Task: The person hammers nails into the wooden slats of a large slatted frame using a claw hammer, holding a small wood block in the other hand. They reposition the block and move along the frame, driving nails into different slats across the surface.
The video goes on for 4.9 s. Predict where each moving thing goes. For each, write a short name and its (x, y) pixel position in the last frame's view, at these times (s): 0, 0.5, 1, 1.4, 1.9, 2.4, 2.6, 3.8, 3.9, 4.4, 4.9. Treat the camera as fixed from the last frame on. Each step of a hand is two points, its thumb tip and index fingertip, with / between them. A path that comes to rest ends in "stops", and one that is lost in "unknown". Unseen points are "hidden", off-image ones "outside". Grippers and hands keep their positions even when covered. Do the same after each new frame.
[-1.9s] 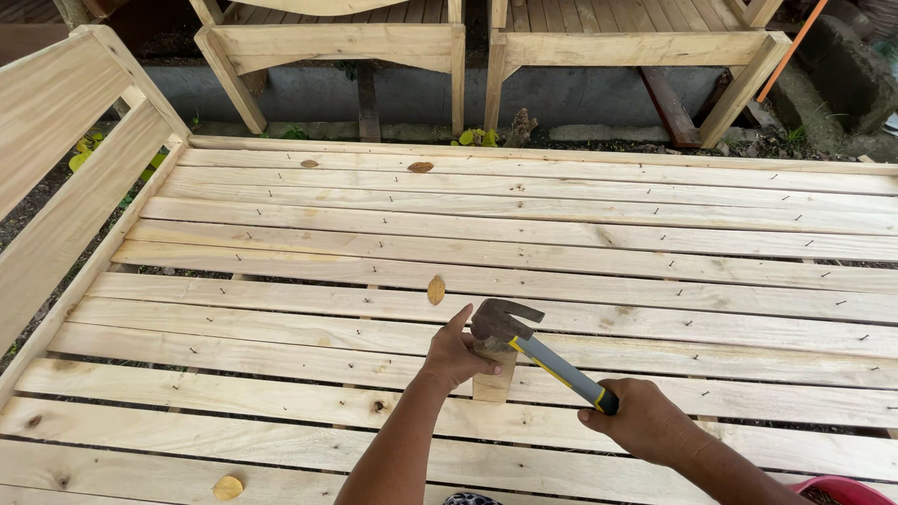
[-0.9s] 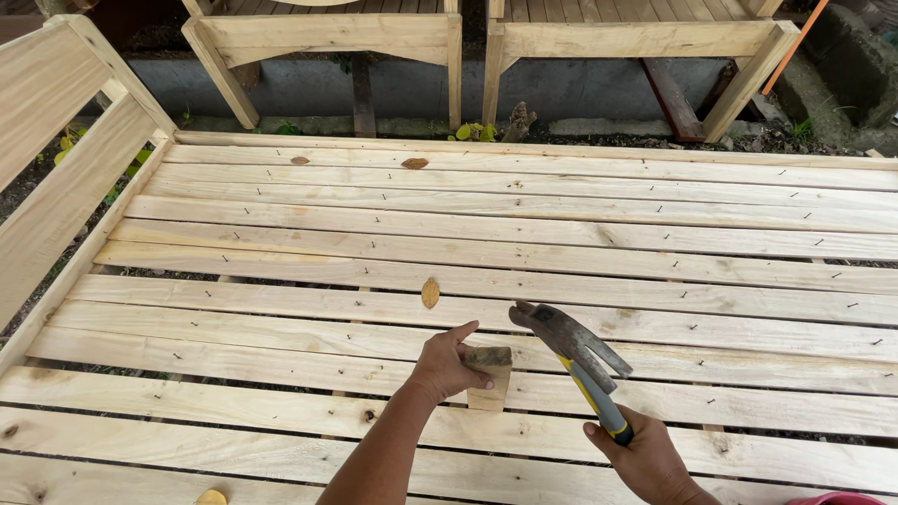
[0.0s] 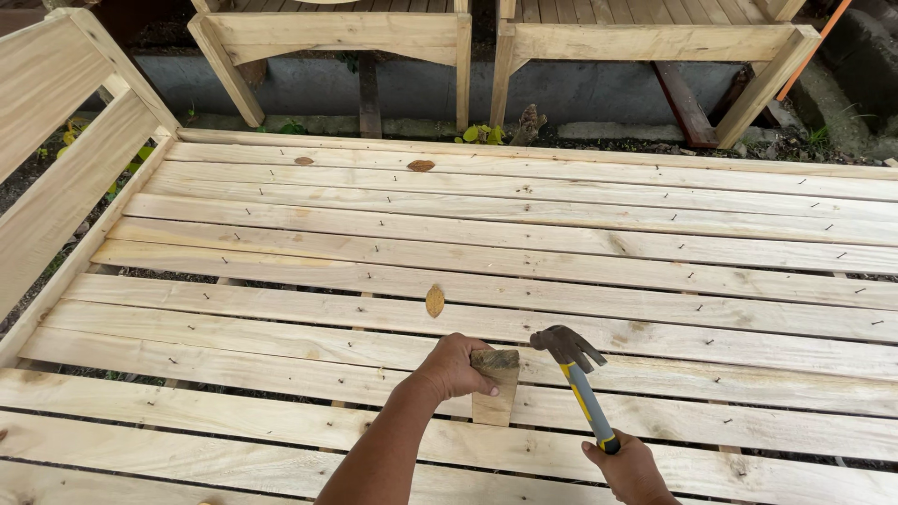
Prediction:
claw hammer with grey and yellow handle: (579, 383) (574, 363) (554, 380) (591, 396) (566, 430) (584, 440) (587, 450) (561, 463) (563, 463) (557, 445) (546, 426)
small wood block: (494, 386) (493, 378) (492, 388) (492, 393) (488, 401) (561, 406) (488, 383) (497, 385) (504, 384) (472, 388) (391, 329)
left hand: (497, 395)/(499, 364) (498, 379)/(495, 355) (498, 394)/(493, 369) (491, 411)/(488, 383) (488, 421)/(487, 390) (534, 434)/(544, 409) (484, 407)/(494, 374) (499, 387)/(508, 359) (504, 385)/(513, 354) (467, 392)/(469, 363) (355, 317)/(351, 314)
right hand: (577, 442)/(597, 445) (577, 421)/(597, 434) (578, 448)/(607, 461) (590, 457)/(607, 463) (570, 487)/(591, 479) (581, 490)/(599, 476) (585, 498)/(606, 485) (579, 498)/(604, 491) (584, 496)/(607, 489) (542, 479)/(568, 475) (506, 467)/(536, 466)

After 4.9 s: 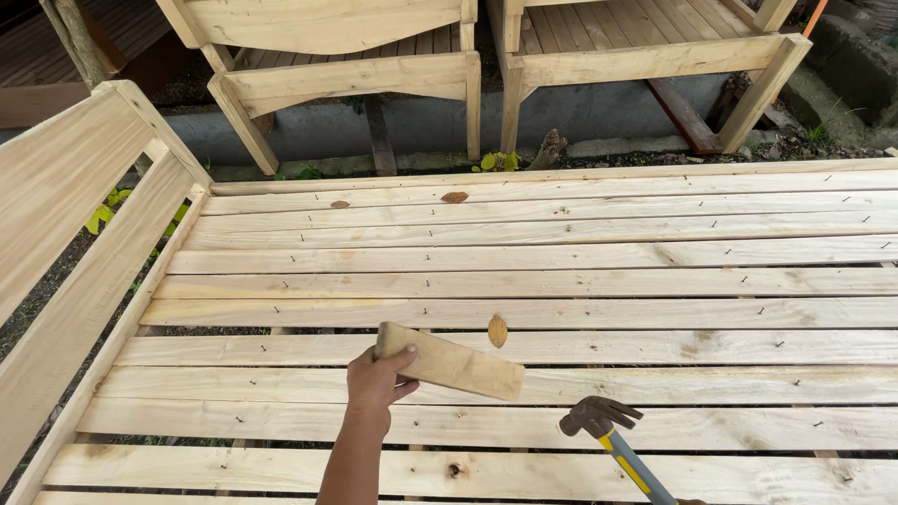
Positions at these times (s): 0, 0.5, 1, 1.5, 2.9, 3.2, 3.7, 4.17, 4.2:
claw hammer with grey and yellow handle: (617, 447) (549, 354) (535, 318) (533, 340) (535, 326) (535, 326) (541, 322) (530, 429) (533, 430)
small wood block: (449, 362) (361, 335) (358, 304) (358, 313) (364, 330) (352, 464) (360, 446) (373, 419) (375, 419)
left hand: (414, 354)/(406, 351) (335, 362)/(346, 366) (333, 334)/(347, 335) (362, 356)/(344, 379) (373, 405)/(332, 387) outside (387, 500)/outside (396, 477)/(341, 491) (399, 475)/(344, 488)
right hand: (585, 495)/(612, 491) (547, 394)/(567, 409) (528, 349)/(548, 370) (537, 372)/(549, 386) (539, 367)/(551, 375) (539, 367)/(552, 375) (531, 363)/(549, 379) (515, 451)/(534, 465) (516, 451)/(536, 464)

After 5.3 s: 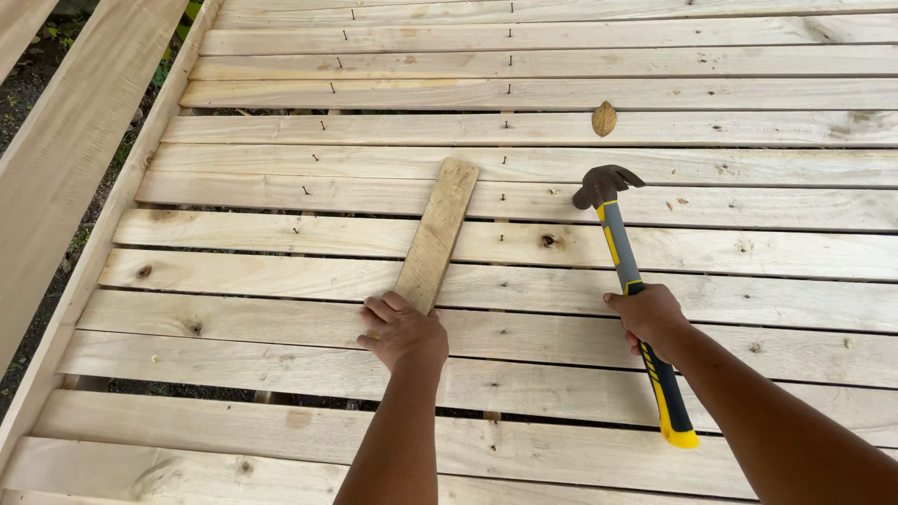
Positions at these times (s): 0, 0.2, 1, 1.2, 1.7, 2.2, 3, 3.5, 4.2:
claw hammer with grey and yellow handle: (629, 281) (633, 311) (611, 420) (610, 444) (606, 453) outside outside outside outside
small wood block: (435, 238) (433, 275) (432, 380) (424, 394) (436, 381) (374, 478) outside outside outside
left hand: (436, 312)/(383, 300) (433, 353)/(380, 339) (426, 469)/(374, 447) (418, 491)/(368, 464) (432, 476)/(380, 446) outside/(326, 474) (360, 493)/(273, 496) outside/(415, 499) outside
right hand: (605, 296)/(627, 315) (608, 334)/(632, 353) (598, 462)/(630, 488) (601, 497)/outside (588, 490)/outside outside outside outside outside

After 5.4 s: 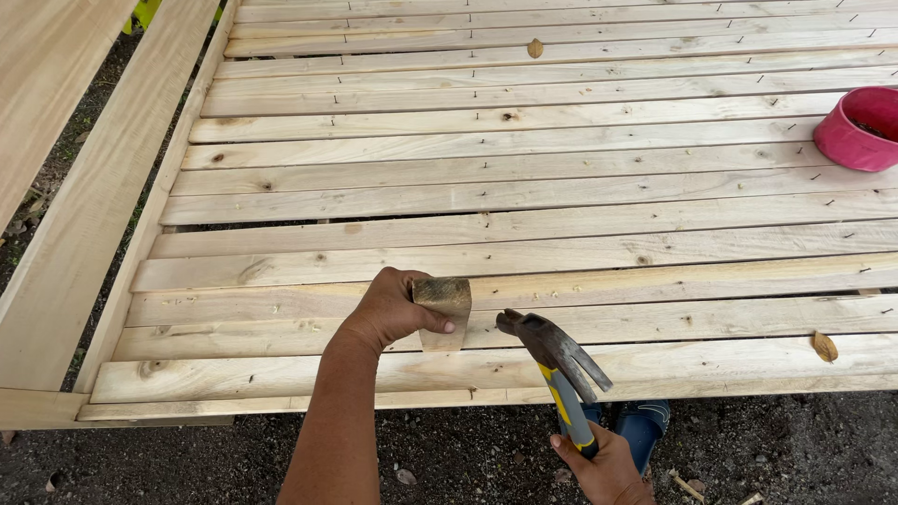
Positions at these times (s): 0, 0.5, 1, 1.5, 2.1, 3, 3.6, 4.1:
claw hammer with grey and yellow handle: (564, 390) (567, 392) (579, 399) (560, 401) (557, 395) (493, 415) (394, 405) (386, 395)
small wood block: (443, 310) (449, 301) (450, 299) (452, 298) (450, 301) (392, 296) (257, 307) (256, 296)
left hand: (455, 330)/(450, 296) (459, 319)/(453, 284) (463, 315)/(453, 284) (464, 313)/(454, 279) (463, 316)/(454, 281) (394, 314)/(399, 282) (259, 321)/(272, 285) (254, 289)/(250, 252)
right hand: (548, 433)/(558, 434) (550, 431)/(560, 426) (561, 433)/(577, 434) (567, 439)/(582, 432) (564, 441)/(577, 434) (478, 461)/(491, 473) (382, 459)/(396, 470) (377, 449)/(392, 463)

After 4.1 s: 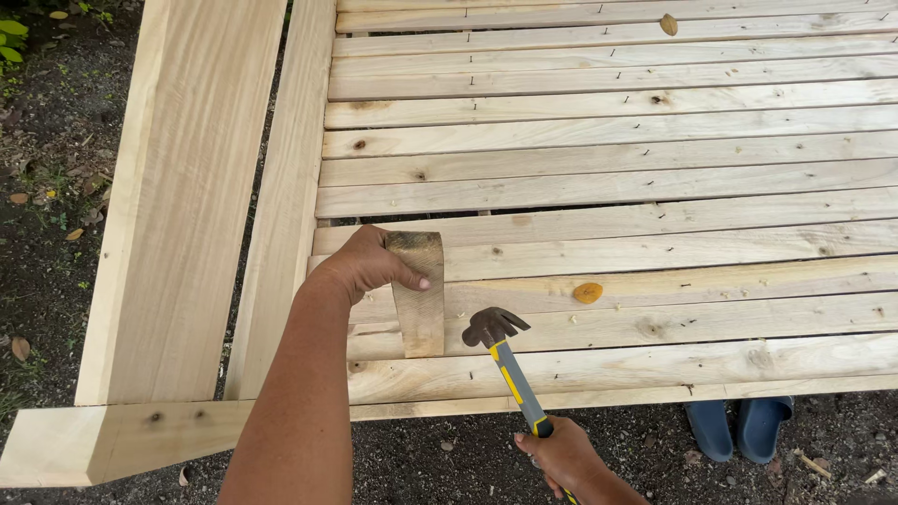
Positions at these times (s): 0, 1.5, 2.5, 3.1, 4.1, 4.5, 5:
claw hammer with grey and yellow handle: (516, 384) (532, 337) (691, 329) (700, 325) (685, 364) (717, 368) (683, 370)
small wood block: (420, 292) (439, 303) (592, 266) (626, 300) (623, 318) (631, 317) (616, 320)
left hand: (429, 286)/(399, 245) (450, 308)/(447, 279) (599, 271)/(588, 250) (639, 312)/(621, 284) (642, 338)/(632, 312) (640, 346)/(627, 322) (639, 346)/(627, 318)
right hand: (518, 438)/(534, 451) (507, 388)/(526, 407) (661, 371)/(671, 389) (681, 374)/(694, 389) (687, 419)/(696, 425) (707, 428)/(717, 438) (707, 429)/(713, 427)

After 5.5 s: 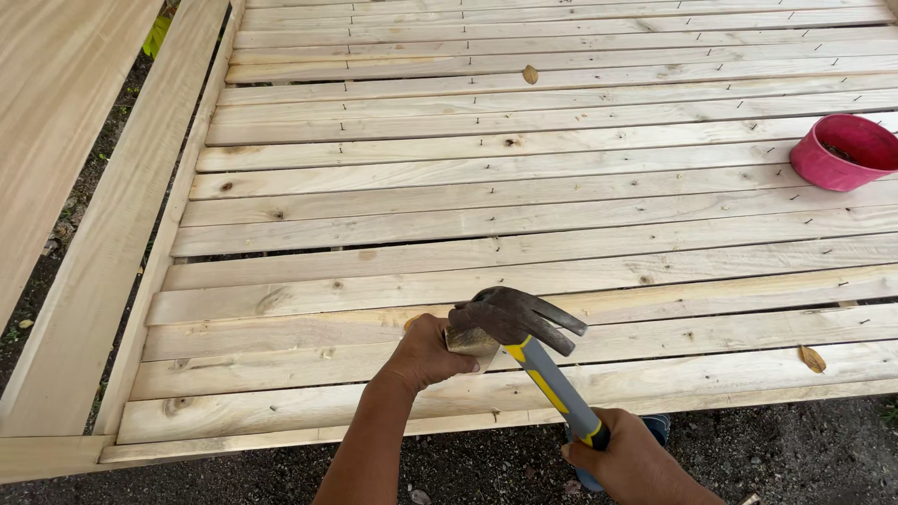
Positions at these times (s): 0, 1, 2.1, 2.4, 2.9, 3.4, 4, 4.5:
claw hammer with grey and yellow handle: (544, 373) (562, 371) (597, 368) (593, 400) (600, 328) (572, 370) (585, 362) (580, 370)
right hand: (567, 442)/(577, 440) (598, 426)/(608, 419) (595, 426)/(608, 436) (586, 459)/(598, 461) (576, 386)/(593, 407) (573, 426)/(586, 427) (584, 430)/(599, 435) (576, 416)/(591, 425)

